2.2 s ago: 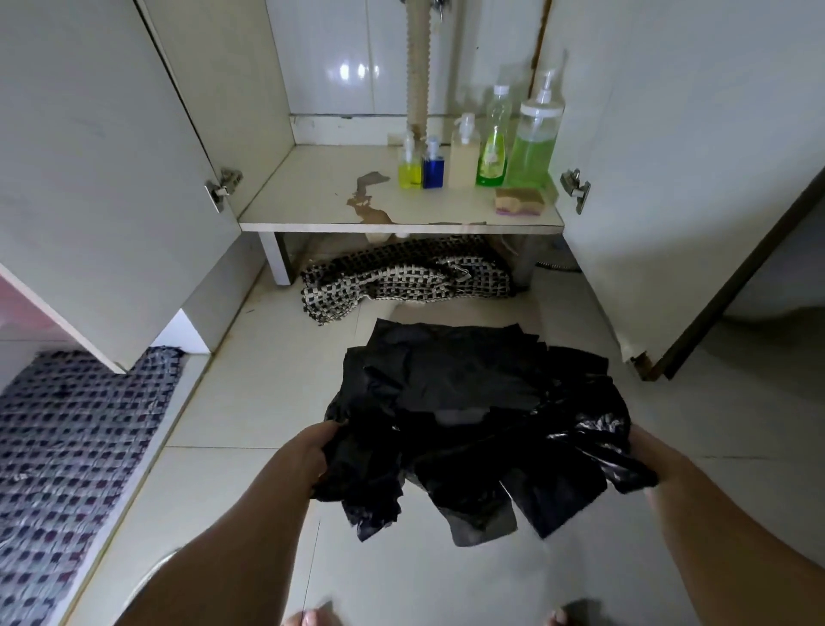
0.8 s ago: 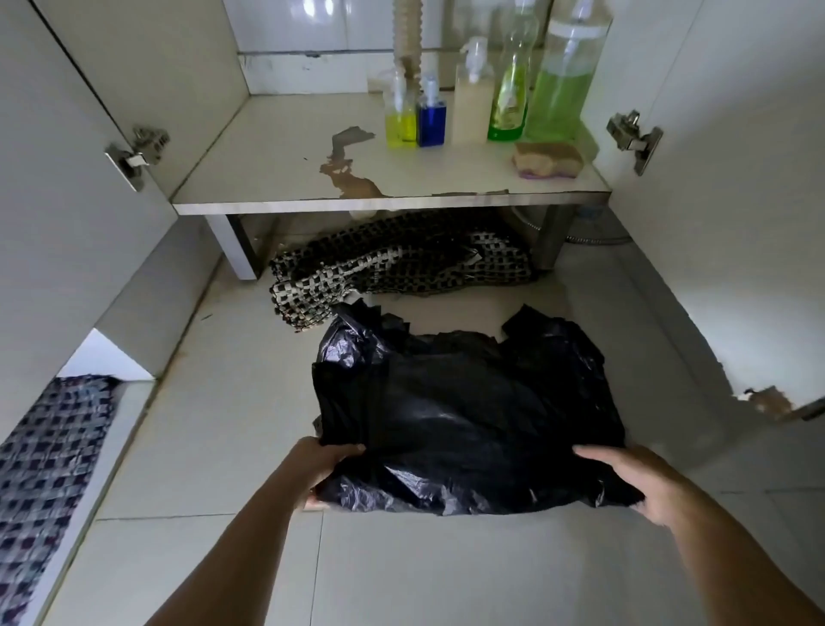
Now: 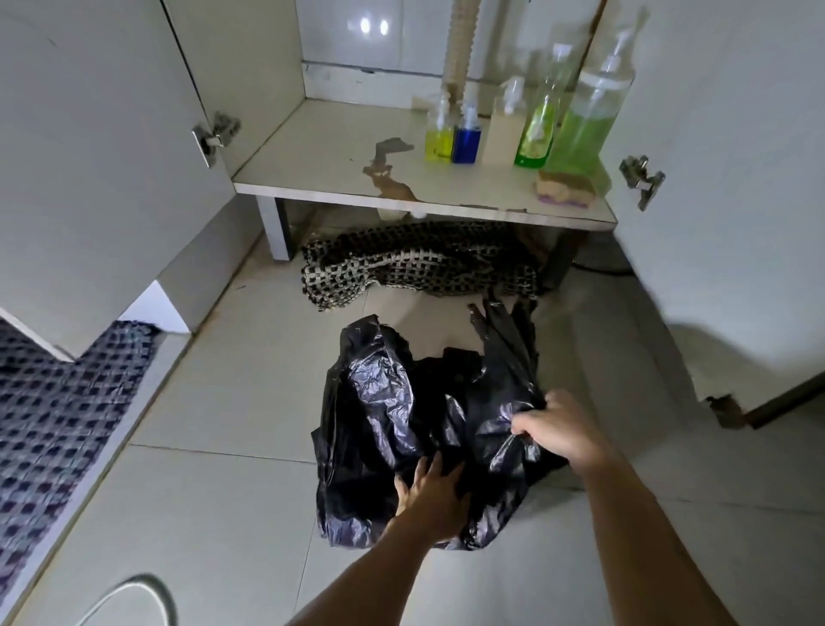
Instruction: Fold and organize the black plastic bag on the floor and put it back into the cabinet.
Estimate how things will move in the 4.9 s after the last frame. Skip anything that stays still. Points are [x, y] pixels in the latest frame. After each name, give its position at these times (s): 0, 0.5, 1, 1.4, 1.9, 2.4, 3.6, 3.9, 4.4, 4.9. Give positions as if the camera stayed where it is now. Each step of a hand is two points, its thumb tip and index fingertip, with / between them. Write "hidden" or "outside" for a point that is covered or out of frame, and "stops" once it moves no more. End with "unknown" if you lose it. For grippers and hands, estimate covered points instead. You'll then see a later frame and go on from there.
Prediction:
black plastic bag: [428, 432] [388, 440] [385, 453] [383, 450] [367, 308] [332, 178] [328, 142] [313, 134] stops
left hand: [472, 490]/[465, 460] [309, 410]/[305, 427] [366, 465]/[305, 448] [377, 499]/[363, 494] [351, 337]/[342, 331] [302, 181]/[295, 182] [302, 137]/[292, 122] [285, 149]/[277, 141] [332, 188]/[335, 186] [339, 227]/[345, 233]
right hand: [517, 431]/[521, 432] [342, 546]/[357, 497] [461, 439]/[472, 433] [440, 490]/[440, 487] [426, 324]/[424, 325] [371, 176]/[372, 178] [373, 161]/[375, 151] [366, 161]/[370, 152] [370, 184]/[365, 177] [350, 231]/[351, 229]

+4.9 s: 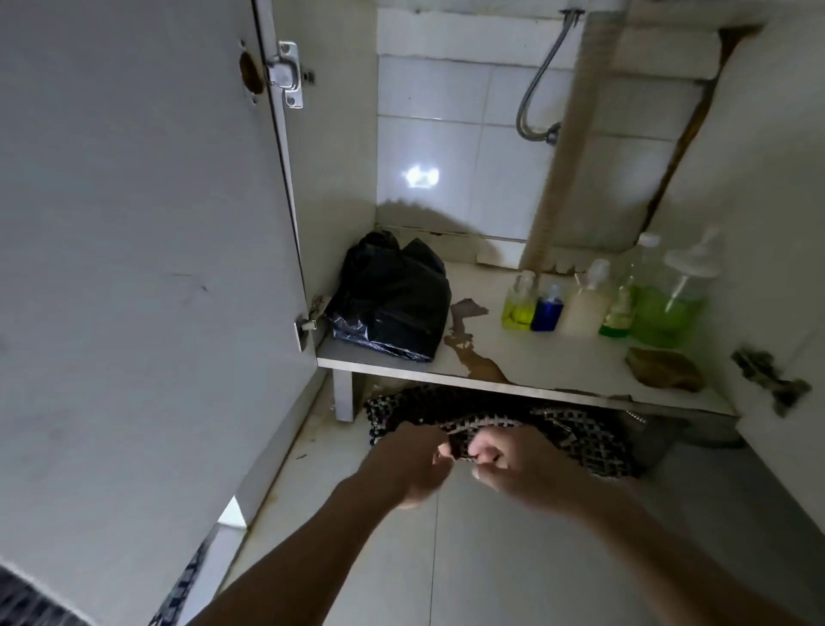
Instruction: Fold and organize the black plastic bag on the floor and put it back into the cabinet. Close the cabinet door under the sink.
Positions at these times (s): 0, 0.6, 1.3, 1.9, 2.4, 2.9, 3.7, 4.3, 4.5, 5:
light wood cabinet door: [142, 297] [142, 297] [217, 310] [356, 287] [416, 245] [414, 203] [472, 223] stops
light wood cabinet door: [793, 452] [793, 452] [793, 452] [793, 452] [793, 452] [793, 452] [793, 452] [793, 452] outside outside
left hand: [453, 449]/[454, 448] [343, 300]/[334, 295] outside [521, 283]/[443, 105] [576, 300]/[573, 199] [540, 266]/[553, 183] [647, 280]/[658, 173] unknown
right hand: [473, 464]/[468, 453] [414, 273]/[395, 171] unknown

